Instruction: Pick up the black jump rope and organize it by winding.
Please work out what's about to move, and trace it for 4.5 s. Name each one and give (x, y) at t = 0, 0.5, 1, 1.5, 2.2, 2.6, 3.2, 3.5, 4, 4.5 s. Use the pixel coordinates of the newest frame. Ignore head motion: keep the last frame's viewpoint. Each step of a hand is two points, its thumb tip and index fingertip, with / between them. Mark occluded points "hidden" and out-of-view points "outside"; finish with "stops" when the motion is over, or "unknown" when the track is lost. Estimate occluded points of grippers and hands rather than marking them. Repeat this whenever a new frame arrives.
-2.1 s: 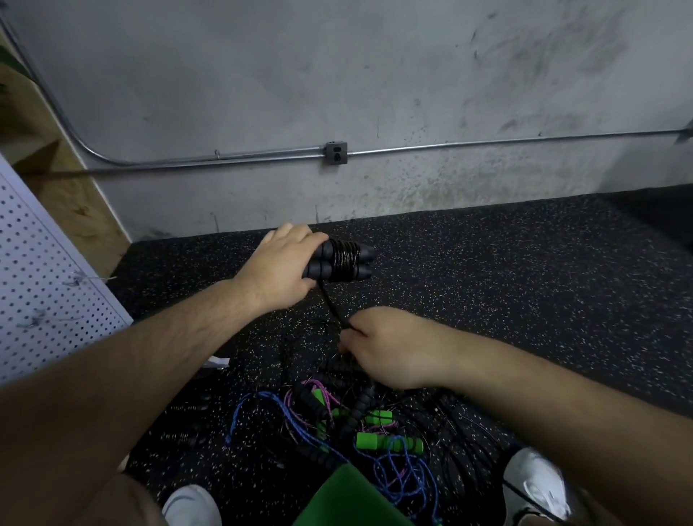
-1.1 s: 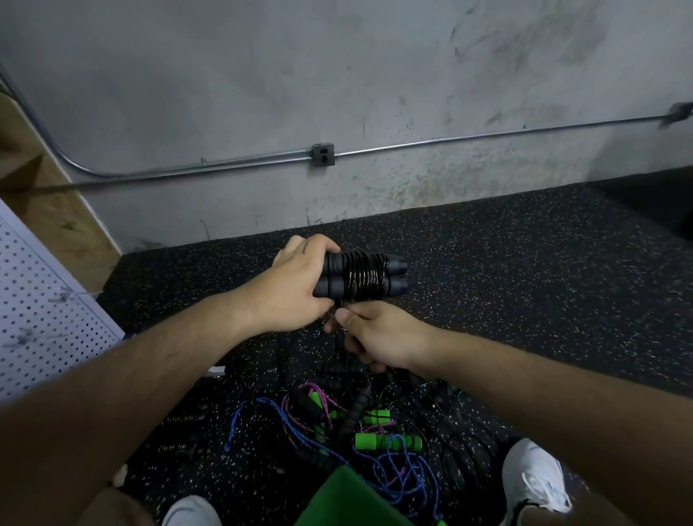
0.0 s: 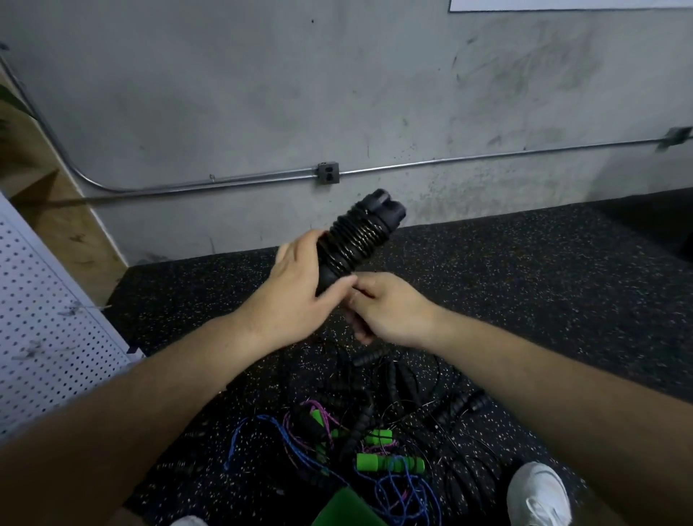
black jump rope: (355, 239) (318, 223) (331, 235) (340, 229) (342, 241) (338, 240) (334, 247) (332, 235) (316, 230) (324, 236)
left hand: (355, 277)/(328, 230) (334, 249)/(302, 211) (330, 254)/(330, 222) (328, 245)/(333, 216) (332, 251)/(327, 210) (329, 248)/(328, 208) (325, 255)/(328, 216) (318, 240)/(324, 205) (332, 255)/(315, 202) (331, 258)/(323, 208)
right hand: (346, 291)/(347, 309) (324, 288)/(322, 241) (359, 241)/(346, 215) (381, 274)/(376, 270) (366, 296)/(357, 292) (373, 287)/(361, 272) (364, 287)/(349, 275) (356, 271)/(346, 257) (355, 275)/(349, 259) (349, 277)/(347, 268)

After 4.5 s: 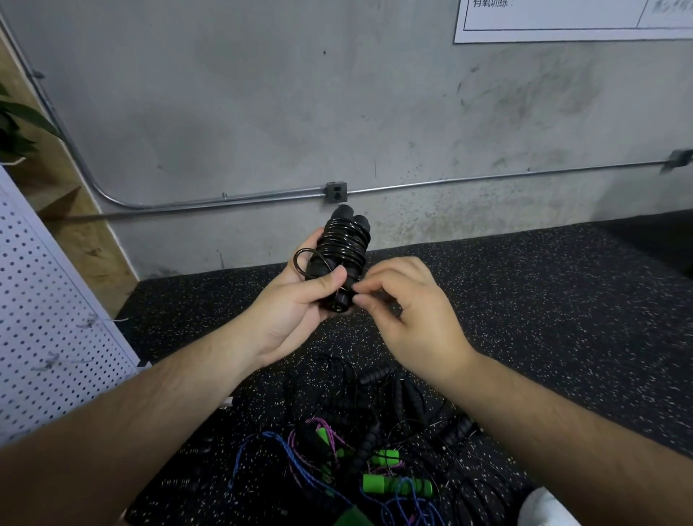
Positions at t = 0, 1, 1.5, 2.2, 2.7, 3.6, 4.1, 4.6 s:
black jump rope: (340, 256) (329, 288) (277, 280) (165, 428) (147, 499) (186, 483) (186, 483) hidden
black jump rope with foam handles: hidden hidden hidden hidden (301, 446) (309, 453) (340, 443) (362, 404)
left hand: (345, 276)/(336, 229) (316, 308)/(325, 266) (269, 308)/(270, 251) (163, 457)/(164, 416) outside/(149, 492) (313, 464)/(316, 435) (332, 446)/(341, 428) (322, 440)/(319, 436)
right hand: (361, 295)/(359, 286) (357, 308)/(340, 257) (295, 308)/(296, 261) (199, 442)/(194, 404) (174, 517)/(171, 489) (313, 454)/(310, 448) (338, 458)/(339, 425) (352, 402)/(362, 395)

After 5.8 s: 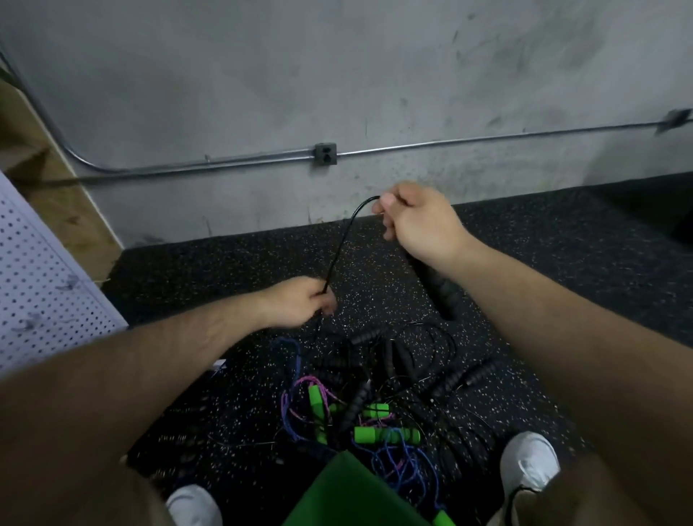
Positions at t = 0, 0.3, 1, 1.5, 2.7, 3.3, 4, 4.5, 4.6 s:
black jump rope with foam handles: (417, 266) (410, 324) (403, 290) (359, 303) (353, 266) (367, 295) (370, 297) (365, 302) (361, 302)
left hand: (333, 295)/(334, 311) (335, 247)/(340, 263) (342, 284)/(343, 290) (348, 208)/(340, 236) (363, 239)/(364, 244) (355, 191)/(361, 201) (330, 230)/(304, 254) (380, 280)/(377, 276) (378, 275)/(376, 276)
right hand: (389, 198)/(378, 215) (363, 281)/(366, 262) (367, 220)/(358, 236) (433, 222)/(458, 171) (363, 197)/(364, 203) (326, 273)/(332, 276) (359, 235)/(354, 244) (363, 223)/(358, 238) (365, 218)/(364, 242)

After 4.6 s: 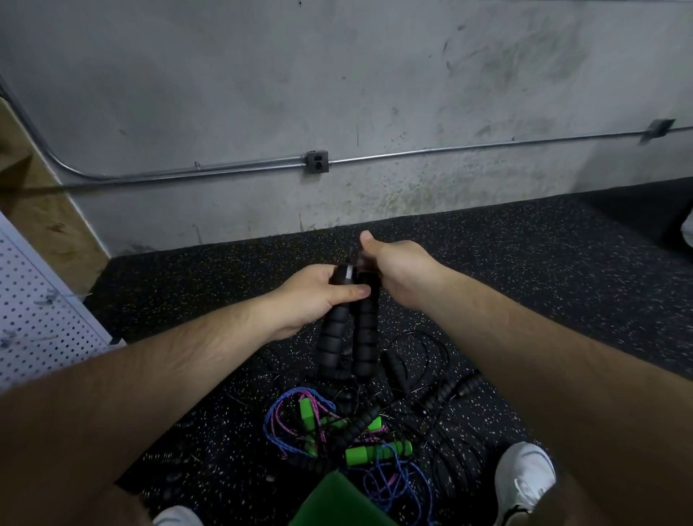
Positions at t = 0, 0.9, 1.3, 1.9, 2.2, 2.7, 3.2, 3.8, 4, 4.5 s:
black jump rope with foam handles: (351, 319) (342, 301) (336, 278) (336, 277) (327, 257) (289, 240) (277, 300) (326, 291) (327, 288) (322, 323)
left hand: (368, 292)/(366, 292) (341, 326)/(339, 254) (321, 296)/(326, 248) (338, 292)/(346, 231) (331, 273)/(345, 222) (286, 257)/(293, 207) (271, 318)/(296, 273) (323, 316)/(324, 247) (324, 311)/(319, 249) (322, 346)/(324, 295)
right hand: (354, 232)/(354, 257) (360, 322)/(342, 269) (361, 301)/(349, 244) (346, 297)/(356, 238) (298, 325)/(318, 285) (240, 319)/(246, 334) (321, 300)/(322, 314) (344, 291)/(356, 290) (345, 283)/(353, 281) (351, 298)/(346, 295)

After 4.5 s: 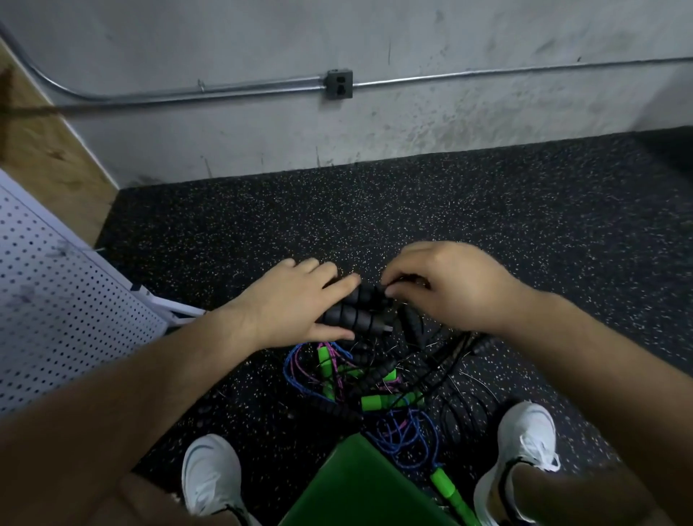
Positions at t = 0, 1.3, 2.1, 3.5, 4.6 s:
black jump rope with foam handles: (355, 309) (346, 263) (370, 252) (386, 253) (402, 298)
left hand: (354, 332)/(357, 273) (338, 284)/(339, 233) (364, 280)/(361, 213) (362, 277)/(362, 208) (370, 317)/(392, 251)
right hand: (390, 287)/(385, 283) (365, 268)/(375, 275) (376, 283)/(368, 300) (378, 288)/(380, 317) (415, 243)/(419, 249)

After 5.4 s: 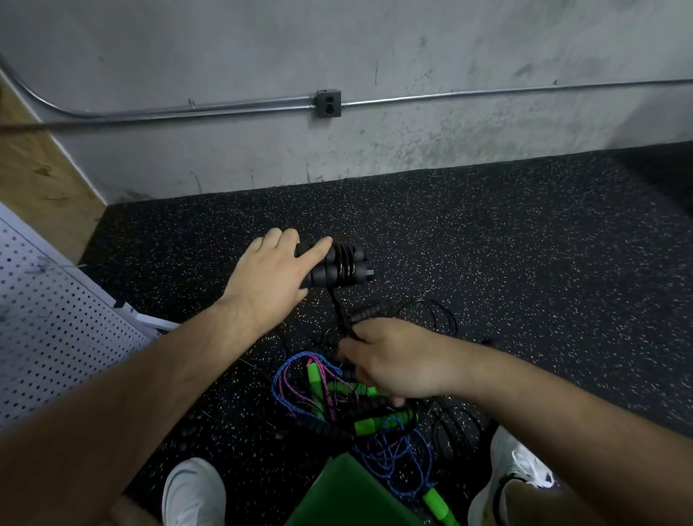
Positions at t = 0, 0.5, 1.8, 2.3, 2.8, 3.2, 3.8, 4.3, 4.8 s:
black jump rope with foam handles: (336, 266) (396, 318) (362, 309) (389, 292) (366, 320) (410, 333) (355, 246) (354, 252) (355, 259)
left hand: (304, 287)/(326, 233) (363, 340)/(383, 281) (341, 325)/(360, 275) (369, 317)/(373, 253) (350, 335)/(367, 284) (390, 362)/(394, 284) (343, 264)/(338, 229) (339, 269)/(361, 233) (340, 249)/(354, 218)
right hand: (341, 331)/(361, 358) (404, 269)/(411, 272) (406, 264)/(405, 271) (373, 335)/(371, 364) (389, 293)/(387, 307) (401, 299)/(393, 309) (347, 293)/(349, 280) (355, 277)/(340, 251) (377, 262)/(375, 230)

